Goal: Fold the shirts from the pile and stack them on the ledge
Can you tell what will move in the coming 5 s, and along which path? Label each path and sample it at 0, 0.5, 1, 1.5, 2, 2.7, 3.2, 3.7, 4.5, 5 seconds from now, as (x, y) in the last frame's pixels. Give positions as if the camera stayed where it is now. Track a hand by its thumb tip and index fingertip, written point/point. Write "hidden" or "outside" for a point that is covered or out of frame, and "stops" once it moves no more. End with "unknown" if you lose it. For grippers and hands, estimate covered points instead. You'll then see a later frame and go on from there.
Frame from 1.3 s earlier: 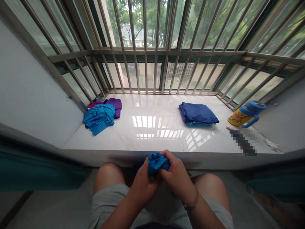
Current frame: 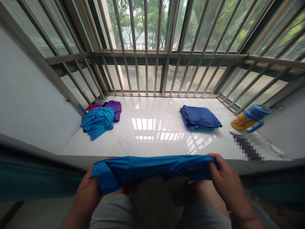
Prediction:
turquoise T-shirt with white print: (153, 168) (154, 138) (156, 138) (157, 139) (156, 140) (154, 140) (153, 143) (153, 143) (153, 140) (150, 140)
right hand: (206, 158)/(204, 156) (170, 98)/(173, 99) (161, 137)/(162, 131) (190, 134)/(192, 129) (172, 145)/(173, 138) (171, 145)/(172, 137) (171, 146)/(172, 138) (187, 135)/(190, 136) (193, 120)/(194, 120) (177, 136)/(173, 134)

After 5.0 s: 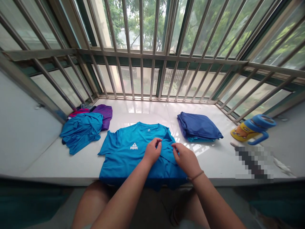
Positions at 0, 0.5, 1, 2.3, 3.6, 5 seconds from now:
left hand: (160, 142)/(163, 141) (165, 150)/(168, 149) (165, 150)/(168, 150) (174, 159)/(173, 152) (170, 152)/(171, 154) (119, 166)/(121, 155)
right hand: (174, 150)/(170, 147) (186, 153)/(183, 151) (171, 130)/(168, 131) (179, 153)/(178, 152) (175, 153)/(172, 149) (155, 154)/(157, 146)

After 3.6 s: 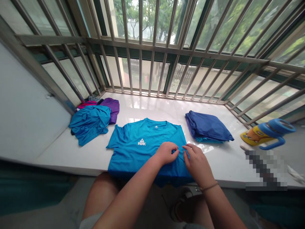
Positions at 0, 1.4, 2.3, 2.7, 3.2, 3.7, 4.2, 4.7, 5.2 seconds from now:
turquoise T-shirt with white print: (149, 151) (155, 152) (151, 151) (148, 150) (155, 151) (156, 150) (158, 145) (158, 154) (157, 154)
left hand: (178, 151)/(179, 153) (127, 160)/(129, 150) (118, 154)/(121, 153) (115, 148)/(117, 149) (135, 124)/(133, 124) (136, 127)/(132, 125) (138, 111)/(136, 111) (128, 141)/(127, 143) (131, 141)/(129, 135)
right hand: (184, 152)/(181, 147) (162, 152)/(164, 144) (134, 122)/(135, 123) (153, 118)/(155, 119) (178, 129)/(179, 127) (178, 126)/(177, 125) (187, 118)/(186, 117) (194, 152)/(189, 152) (186, 149)/(188, 146)

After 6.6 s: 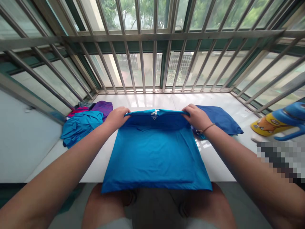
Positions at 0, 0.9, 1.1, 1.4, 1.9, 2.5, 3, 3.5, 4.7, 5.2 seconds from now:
turquoise T-shirt with white print: (156, 150) (155, 157) (155, 157) (156, 165) (156, 168) (160, 154) (151, 154) (131, 154) (172, 133) (200, 101)
left hand: (129, 116)/(129, 115) (127, 135)/(125, 132) (125, 133)/(123, 133) (111, 172)/(115, 169) (123, 158)/(123, 152) (134, 158)/(137, 148) (119, 151)/(119, 146) (113, 151)/(117, 152) (117, 153)/(117, 152) (116, 153)/(116, 152)
right hand: (183, 115)/(182, 114) (181, 134)/(180, 131) (185, 133)/(183, 133) (200, 171)/(194, 169) (187, 159)/(186, 151) (195, 144)/(197, 146) (177, 127)/(181, 122) (115, 134)/(119, 130) (179, 119)/(181, 119) (209, 87)/(208, 87)

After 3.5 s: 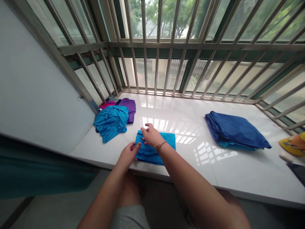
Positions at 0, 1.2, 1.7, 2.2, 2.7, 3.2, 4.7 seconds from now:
turquoise T-shirt with white print: (157, 148) (194, 135) (225, 109) (236, 119) (246, 128) (240, 123) (246, 129)
right hand: (143, 128)/(144, 125) (203, 124)/(204, 123) (238, 97)/(235, 97) unknown

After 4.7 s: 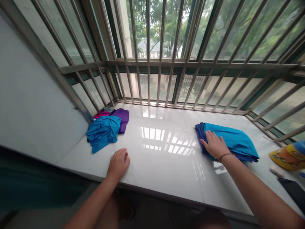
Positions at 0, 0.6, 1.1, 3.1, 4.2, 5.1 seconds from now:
blue T-shirt with white logo: (103, 132) (103, 132) (103, 132) outside outside outside
left hand: (126, 157)/(127, 156) (125, 157)/(127, 156) (115, 149)/(113, 143) unknown
right hand: (201, 138)/(204, 132) (186, 175)/(184, 165) (187, 177)/(185, 165) outside outside outside

